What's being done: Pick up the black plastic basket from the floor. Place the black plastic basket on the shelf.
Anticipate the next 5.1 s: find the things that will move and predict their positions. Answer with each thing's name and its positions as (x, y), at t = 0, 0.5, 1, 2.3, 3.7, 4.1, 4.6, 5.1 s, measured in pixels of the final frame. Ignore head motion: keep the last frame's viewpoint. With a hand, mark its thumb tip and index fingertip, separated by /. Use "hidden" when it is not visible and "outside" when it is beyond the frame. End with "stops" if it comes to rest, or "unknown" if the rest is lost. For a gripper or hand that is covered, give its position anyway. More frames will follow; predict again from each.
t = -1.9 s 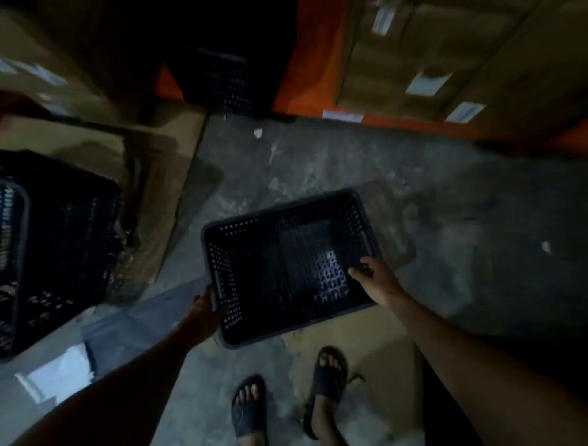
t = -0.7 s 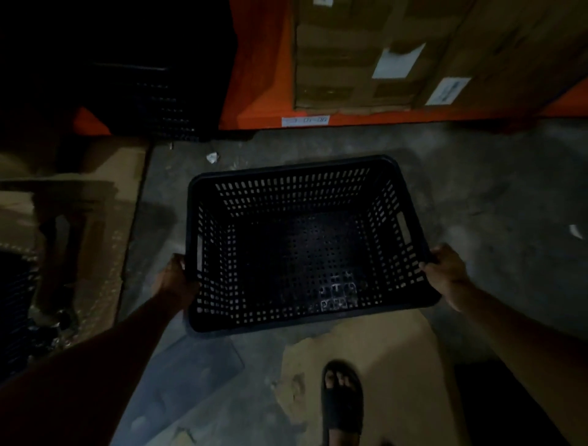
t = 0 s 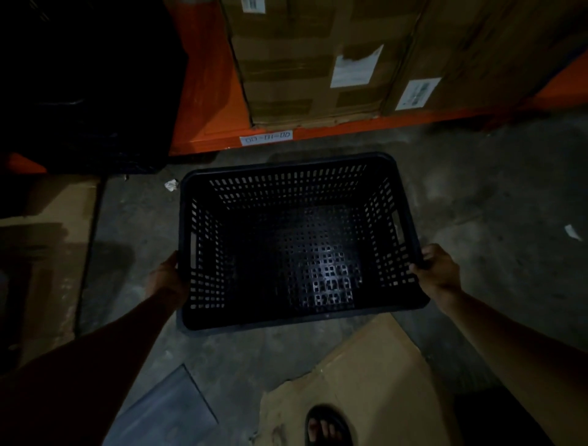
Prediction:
black plastic basket: (300, 244) (297, 248) (311, 280) stops
black plastic basket: (501, 421) (501, 421) (501, 421) outside (313, 227) (308, 221) (306, 214) (304, 208)
right hand: (410, 269)/(418, 261) (431, 315)/(445, 284) outside outside (527, 205)/(516, 194) (507, 181)/(500, 172) (503, 198)/(503, 176) (482, 196)/(521, 148)

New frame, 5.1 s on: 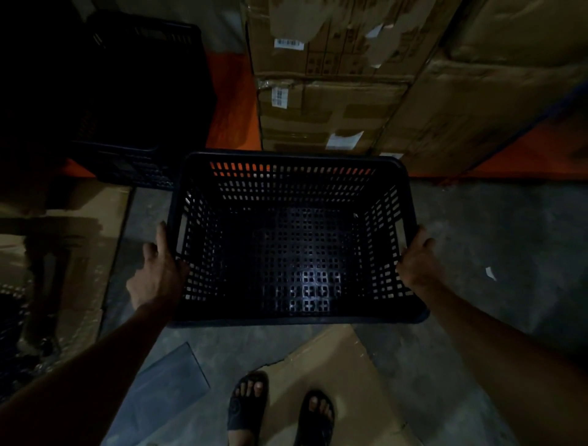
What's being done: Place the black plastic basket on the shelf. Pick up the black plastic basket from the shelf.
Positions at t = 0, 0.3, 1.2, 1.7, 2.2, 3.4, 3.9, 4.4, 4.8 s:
black plastic basket: (296, 241) (294, 237) (301, 238) (310, 241) stops
black plastic basket: (145, 99) (145, 99) (145, 99) (145, 99) (145, 99) (97, 112) outside outside (228, 235)
left hand: (187, 263)/(161, 224) (181, 268)/(159, 233) (174, 262)/(152, 223) (142, 221)/(122, 204) (72, 191)/(79, 191) (38, 158)/(49, 157) outside unknown
right hand: (394, 254)/(418, 230) (400, 251)/(415, 216) (387, 259)/(416, 217) (235, 209)/(265, 181) (136, 127)/(151, 117) (122, 132)/(134, 114) outside unknown

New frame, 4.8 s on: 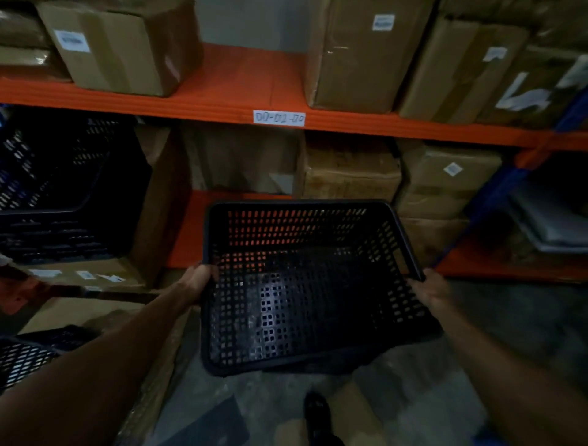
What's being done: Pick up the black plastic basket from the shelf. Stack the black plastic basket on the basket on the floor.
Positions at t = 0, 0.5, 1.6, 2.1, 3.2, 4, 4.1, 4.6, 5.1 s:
black plastic basket: (314, 285) (340, 272) (336, 265) (341, 266) (342, 265) (342, 310) stops
black plastic basket: (64, 184) (64, 184) (64, 184) (64, 184) (64, 184) (64, 184) (64, 184) (64, 184) (96, 216)
left hand: (212, 281)/(218, 277) (262, 262)/(261, 258) (267, 262)/(261, 246) (273, 266)/(260, 243) (278, 277)/(262, 241) (195, 265)/(176, 261) (161, 261)/(144, 257) (47, 223)/(36, 234) (36, 204)/(8, 227)
right hand: (408, 277)/(418, 275) (420, 278)/(421, 279) (411, 277)/(415, 276) (417, 280)/(427, 271) (412, 288)/(422, 267) (251, 232)/(252, 219) (219, 228)/(222, 215) (122, 184)/(133, 182) (98, 144)/(123, 138)

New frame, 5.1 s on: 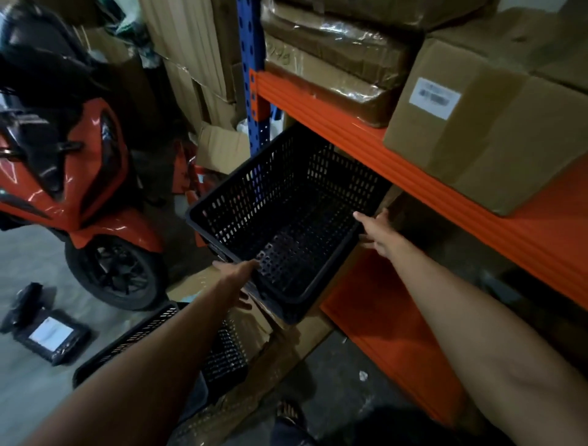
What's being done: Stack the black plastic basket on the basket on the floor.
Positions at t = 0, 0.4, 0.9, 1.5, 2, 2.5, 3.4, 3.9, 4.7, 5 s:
black plastic basket: (289, 221) (287, 223) (257, 328) outside hidden outside outside outside outside outside
left hand: (261, 263)/(228, 263) (246, 272)/(238, 260) (142, 363)/(162, 312) outside unknown
right hand: (353, 213)/(380, 208) (352, 230)/(378, 215) (363, 368)/(383, 358) unknown

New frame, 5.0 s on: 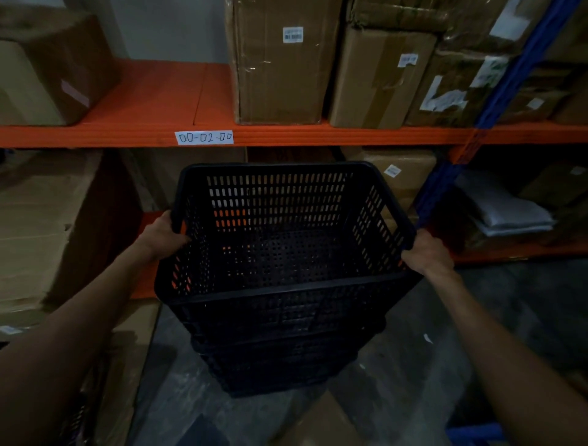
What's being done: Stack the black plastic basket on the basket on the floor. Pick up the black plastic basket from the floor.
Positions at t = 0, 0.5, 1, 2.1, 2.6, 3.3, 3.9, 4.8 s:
black plastic basket: (287, 246) (290, 248) (290, 250) (286, 292) stops
left hand: (189, 240)/(181, 218) (194, 234)/(182, 218) (189, 233)/(182, 191) (149, 226)/(129, 208) outside outside outside outside
right hand: (402, 253)/(413, 242) (404, 252)/(412, 245) (396, 257)/(407, 211) (272, 222)/(272, 218) outside outside outside outside

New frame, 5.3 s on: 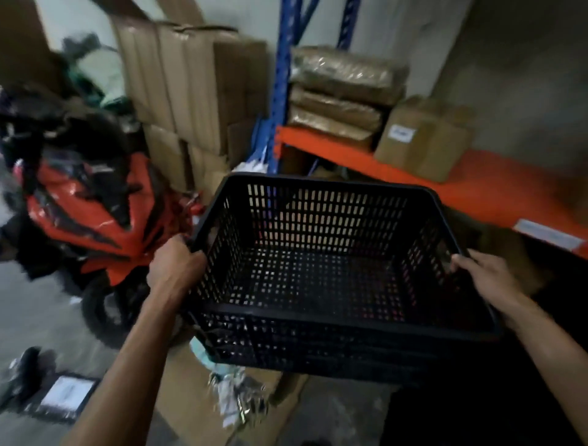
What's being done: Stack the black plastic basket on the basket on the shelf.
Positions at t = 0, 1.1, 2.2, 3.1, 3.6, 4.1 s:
black plastic basket: (335, 276) outside outside outside outside outside
left hand: (205, 246)/(194, 245) outside outside outside outside outside
right hand: (455, 259)/(450, 273) outside outside outside outside outside

